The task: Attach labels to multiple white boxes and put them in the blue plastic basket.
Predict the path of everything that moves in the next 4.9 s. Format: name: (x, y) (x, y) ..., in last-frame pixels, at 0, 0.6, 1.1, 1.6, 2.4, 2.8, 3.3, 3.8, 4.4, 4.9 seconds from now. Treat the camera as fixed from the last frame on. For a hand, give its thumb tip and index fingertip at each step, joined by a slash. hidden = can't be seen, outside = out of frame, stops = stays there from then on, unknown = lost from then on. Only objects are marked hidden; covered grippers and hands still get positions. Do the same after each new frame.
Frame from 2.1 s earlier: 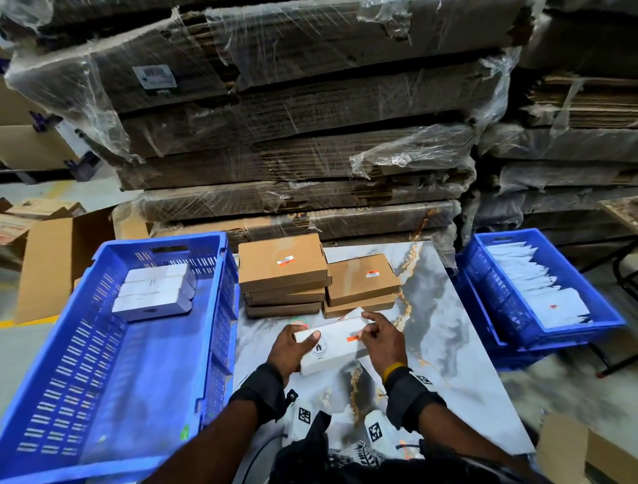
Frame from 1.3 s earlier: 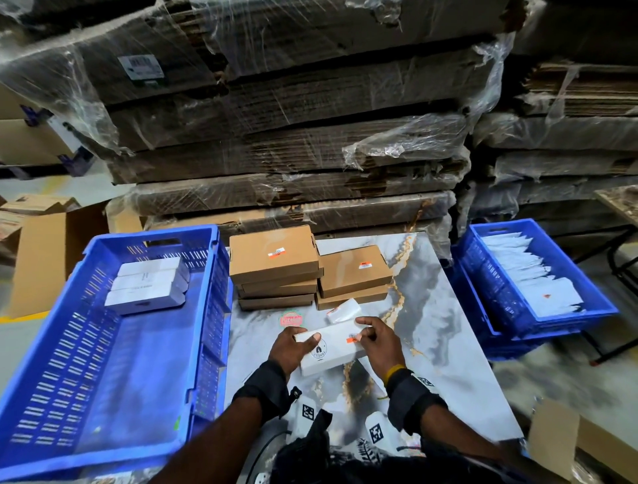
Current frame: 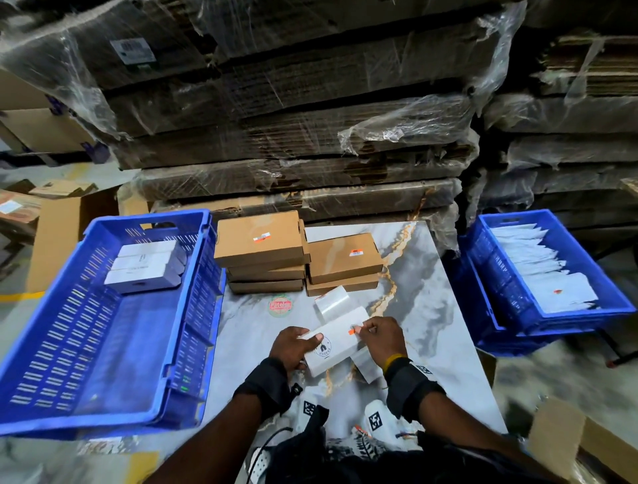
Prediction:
white box with round logo: (336, 341) (326, 342) (311, 362) (306, 388) (306, 383) (306, 377) (309, 369) (323, 364) stops
orange and white label: (355, 330) (348, 332) (358, 354) (387, 418) (376, 418) hidden hidden hidden hidden hidden
orange and white label: hidden hidden hidden hidden hidden hidden hidden (316, 299) (333, 288) (338, 292)
left hand: (321, 335)/(311, 337) (313, 334)/(307, 338) (302, 352)/(298, 361) (301, 376)/(289, 386) (295, 375)/(284, 372) (290, 370)/(283, 364) (293, 349)/(285, 348) (323, 291)/(322, 302) (333, 300)/(335, 291) (338, 299)/(340, 294)
right hand: (355, 331)/(359, 334) (349, 332)/(355, 336) (361, 351)/(369, 364) (384, 417)/(394, 430) (376, 414)/(396, 417) (379, 369)/(383, 369) (333, 296)/(345, 289) (338, 298)/(339, 304) (339, 292)/(338, 284) (344, 294)/(346, 289)

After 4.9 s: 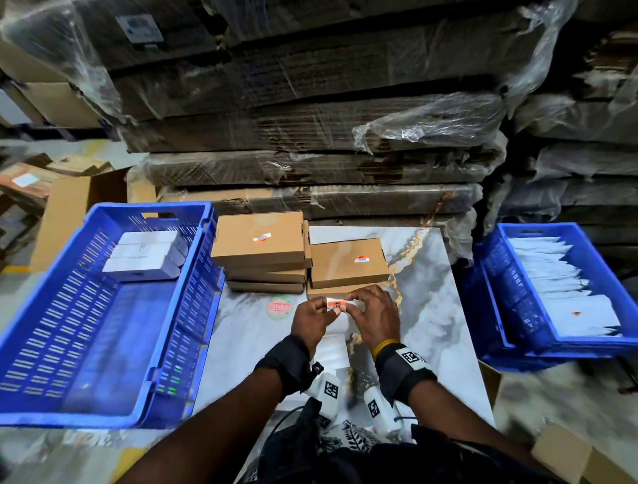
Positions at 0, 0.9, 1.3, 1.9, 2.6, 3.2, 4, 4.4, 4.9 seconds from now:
white roll of labels: (340, 312) (337, 306) (340, 308) (344, 311) (378, 322) (369, 313) (379, 309) stops
orange and white label: (338, 303) (338, 295) (342, 296) (346, 297) (401, 294) (375, 305) (311, 325) (297, 362) (307, 376)
left hand: (337, 311)/(339, 307) (338, 302)/(339, 301) (338, 303)/(346, 300) (340, 308)/(352, 302) (364, 320)/(366, 311) (361, 315)/(361, 325) (307, 323)/(309, 330) (287, 363)/(285, 368) (299, 381)/(296, 387)
right hand: (344, 306)/(347, 301) (345, 304)/(343, 294) (347, 299)/(348, 297) (350, 299)/(351, 301) (405, 302)/(402, 299) (382, 305)/(379, 307) (317, 330)/(313, 324) (305, 363)/(307, 370) (316, 379)/(320, 389)

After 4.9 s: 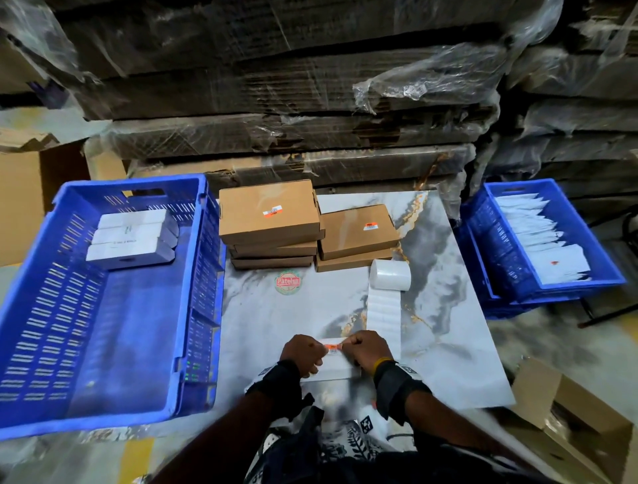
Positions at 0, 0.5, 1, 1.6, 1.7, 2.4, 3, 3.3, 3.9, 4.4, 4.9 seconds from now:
white box with round logo: (332, 360) (330, 360) (330, 360) (329, 360) (329, 360) (322, 358) (296, 302) (232, 266) (124, 278) (133, 278) (135, 271)
orange and white label: (332, 346) (330, 347) (330, 347) (328, 350) (327, 349) (332, 348) (313, 293) (239, 255) (120, 278) (129, 285) (128, 277)
left hand: (324, 352)/(324, 358) (317, 355)/(319, 359) (323, 354)/(322, 361) (325, 351)/(312, 365) (322, 356)/(310, 367) (313, 357)/(309, 358) (278, 292)/(266, 286) (192, 259)/(193, 256) (79, 283)/(78, 275) (99, 289)/(99, 282) (103, 289)/(94, 278)
right hand: (341, 348)/(348, 357) (337, 347)/(348, 356) (335, 344)/(345, 348) (338, 345)/(348, 347) (340, 345)/(348, 346) (347, 378)/(339, 330) (327, 330)/(320, 279) (260, 259)/(262, 240) (139, 278)/(151, 257) (149, 284)/(152, 263) (156, 275)/(151, 256)

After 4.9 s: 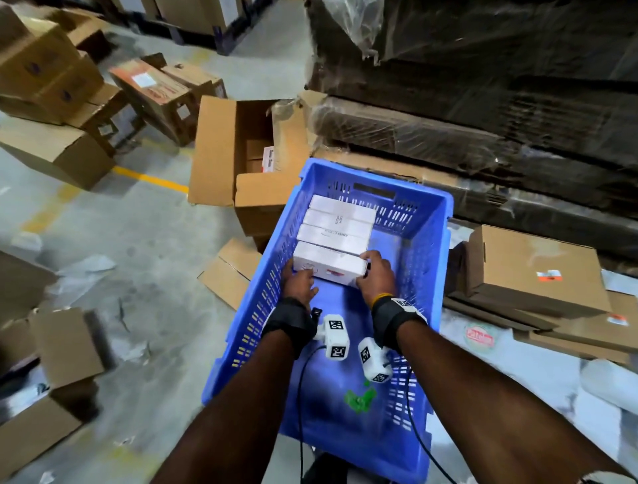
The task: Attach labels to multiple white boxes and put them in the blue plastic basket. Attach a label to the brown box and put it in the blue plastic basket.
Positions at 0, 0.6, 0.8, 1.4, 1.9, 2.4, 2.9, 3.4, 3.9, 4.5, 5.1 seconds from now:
flat brown cardboard box: (539, 272) (539, 272) (539, 272) (539, 272) (539, 272) (539, 272) (539, 271) (529, 268) (559, 283) (597, 315) (615, 334)
orange and white label: (549, 275) (549, 275) (549, 275) (549, 275) (549, 275) (549, 275) (550, 275) (535, 270) (572, 289) (614, 320) outside
left hand: (309, 275)/(307, 262) (305, 265)/(306, 263) (298, 258)/(313, 267) (315, 267)/(312, 268) (347, 270)/(352, 267) (476, 272)/(482, 273) (514, 277)/(490, 253) (493, 277)/(474, 256) (517, 312)/(511, 267) (570, 347)/(542, 322) outside/(625, 312)
right hand: (362, 282)/(361, 259) (353, 277)/(361, 247) (353, 278)/(362, 247) (357, 279)/(363, 250) (385, 266)/(385, 251) (515, 284)/(514, 268) (596, 305)/(605, 285) (593, 304)/(612, 290) (617, 319)/(637, 301) outside outside

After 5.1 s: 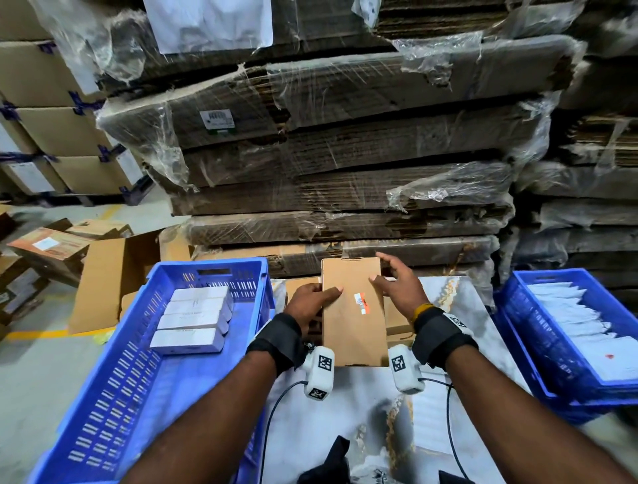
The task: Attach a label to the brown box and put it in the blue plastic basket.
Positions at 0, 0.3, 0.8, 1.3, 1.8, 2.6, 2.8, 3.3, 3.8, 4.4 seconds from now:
flat brown cardboard box: (354, 310) (353, 296) (348, 291) (350, 298) (343, 294) (349, 291) (349, 292) (349, 292) (350, 294) (349, 298)
orange and white label: (362, 303) (358, 285) (356, 278) (356, 285) (353, 285) (359, 286) (359, 285) (360, 285) (360, 288) (361, 293)
left hand: (341, 289)/(339, 293) (335, 280)/(330, 280) (336, 277)/(325, 274) (337, 284)/(326, 282) (331, 287)/(324, 286) (340, 300)/(335, 292) (342, 301)/(337, 294) (341, 300)/(334, 291) (342, 305)/(332, 298) (342, 308)/(334, 300)
right hand: (372, 278)/(376, 255) (373, 275)/(369, 261) (361, 277)/(360, 267) (359, 281)/(359, 274) (373, 287)/(367, 281) (370, 286)/(370, 284) (371, 285)/(371, 283) (370, 286)/(373, 285) (370, 290)/(371, 289) (371, 292)/(372, 294)

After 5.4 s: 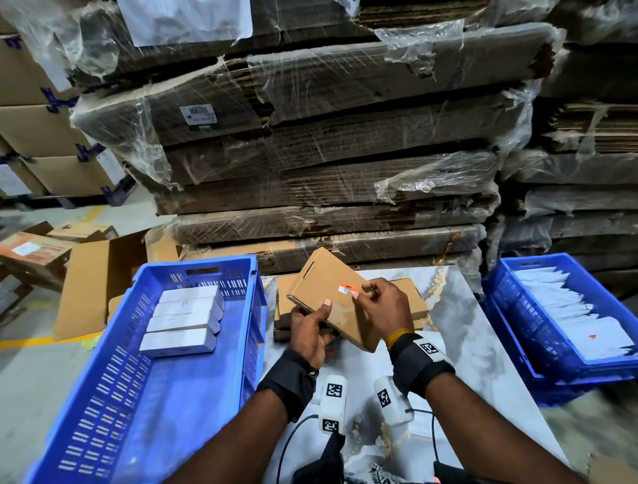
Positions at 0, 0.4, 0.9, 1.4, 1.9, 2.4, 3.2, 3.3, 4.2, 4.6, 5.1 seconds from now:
flat brown cardboard box: (337, 297) (339, 298) (340, 298) (341, 301) (342, 312) (368, 348) (401, 378) (397, 376) (354, 396) (360, 408) (367, 402)
orange and white label: (348, 290) (350, 289) (351, 290) (351, 293) (380, 322) (454, 462) (464, 473) (463, 474) hidden hidden hidden
left hand: (330, 306)/(322, 299) (332, 305)/(324, 298) (335, 305)/(325, 299) (335, 309)/(325, 302) (336, 316)/(323, 313) (360, 346)/(352, 336) (390, 369)/(377, 360) (386, 368)/(373, 360) (345, 392)/(342, 402) (349, 411)/(352, 424) (340, 398)/(340, 407)
right hand: (359, 293)/(364, 289) (359, 289)/(364, 293) (359, 291)/(364, 295) (358, 292)/(361, 296) (385, 320)/(393, 329) (457, 464)/(464, 478) (466, 479)/outside (464, 482)/outside (435, 360)/(457, 353) (430, 348)/(437, 358) (422, 339)/(425, 330)

